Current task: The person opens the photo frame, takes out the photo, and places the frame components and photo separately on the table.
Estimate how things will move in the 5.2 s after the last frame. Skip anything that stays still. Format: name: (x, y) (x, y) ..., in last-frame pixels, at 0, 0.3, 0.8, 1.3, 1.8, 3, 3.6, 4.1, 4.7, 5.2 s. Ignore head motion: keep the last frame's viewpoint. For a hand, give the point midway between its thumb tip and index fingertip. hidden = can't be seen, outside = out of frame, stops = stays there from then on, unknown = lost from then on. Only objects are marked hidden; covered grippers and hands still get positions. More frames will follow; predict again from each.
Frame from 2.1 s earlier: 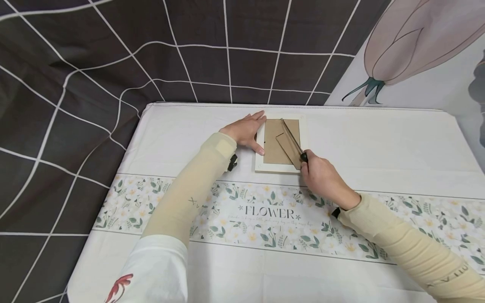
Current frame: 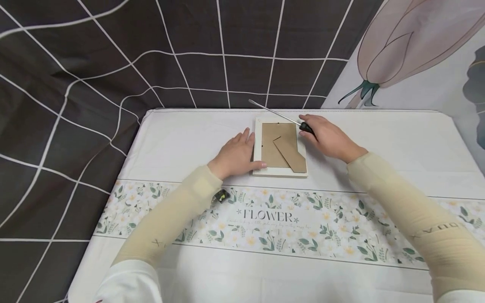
screwdriver with black and yellow handle: (296, 123) (291, 121) (288, 123) (288, 125) (293, 127) (305, 135) (305, 143) (308, 146) (305, 152) (303, 154)
left hand: (263, 148) (262, 164) (262, 174) (260, 172) (255, 164) (251, 151) (251, 145) (253, 137) (257, 132) (258, 129)
right hand: (304, 124) (298, 122) (296, 124) (296, 124) (302, 127) (315, 137) (319, 148) (320, 154) (319, 159) (317, 163)

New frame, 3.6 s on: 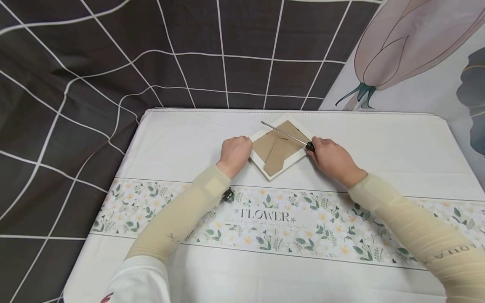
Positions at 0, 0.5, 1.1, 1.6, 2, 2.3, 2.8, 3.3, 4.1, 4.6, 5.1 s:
screwdriver with black and yellow handle: (303, 143) (305, 146) (302, 152) (301, 155) (299, 159) (299, 159) (309, 153) (310, 153) (304, 163) stops
left hand: (249, 145) (252, 138) (255, 132) (256, 130) (259, 127) (259, 126) (258, 125) (269, 136) unknown
right hand: (316, 149) (317, 155) (316, 159) (314, 164) (312, 167) (311, 167) (320, 162) (321, 164) (313, 173) stops

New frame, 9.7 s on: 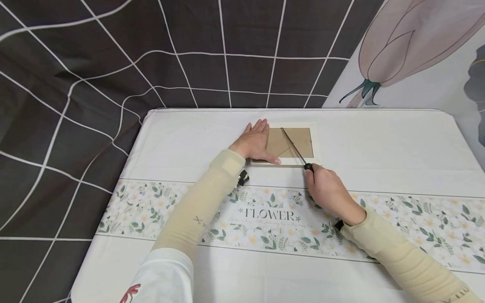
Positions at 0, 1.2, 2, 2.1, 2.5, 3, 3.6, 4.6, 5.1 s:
screwdriver with black and yellow handle: (305, 162) (374, 148) (389, 153) (388, 154) stops
right hand: (314, 175) (387, 156) (409, 163) (408, 164) (406, 167) (403, 163) (344, 160) (310, 171) (316, 162)

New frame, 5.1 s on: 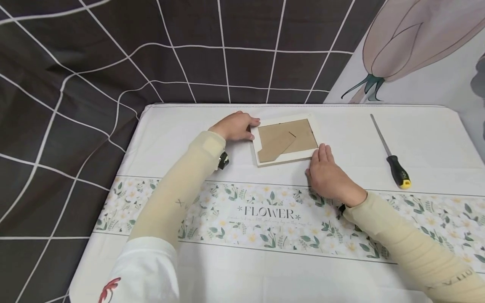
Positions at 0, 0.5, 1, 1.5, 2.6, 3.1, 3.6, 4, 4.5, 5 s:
left hand: (261, 131) (258, 138) (258, 147) (261, 157) (277, 167) (280, 167) (279, 168) (278, 167) (271, 168) (265, 176)
right hand: (317, 160) (319, 148) (318, 137) (314, 130) (305, 120) (303, 118) (303, 117) (304, 117) (304, 119) (305, 114)

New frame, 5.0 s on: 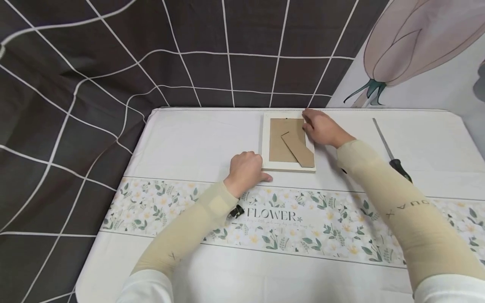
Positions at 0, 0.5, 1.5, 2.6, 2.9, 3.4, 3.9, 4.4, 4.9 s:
white photo frame with brown backing: (289, 141) (289, 141) (288, 141) (288, 135) (288, 133) (281, 129) (276, 128) (276, 128) (280, 123)
left hand: (268, 178) (269, 176) (269, 172) (271, 146) (275, 146) (269, 141) (269, 135) (260, 127) (270, 124)
right hand: (307, 118) (298, 110) (299, 115) (301, 111) (300, 110) stops

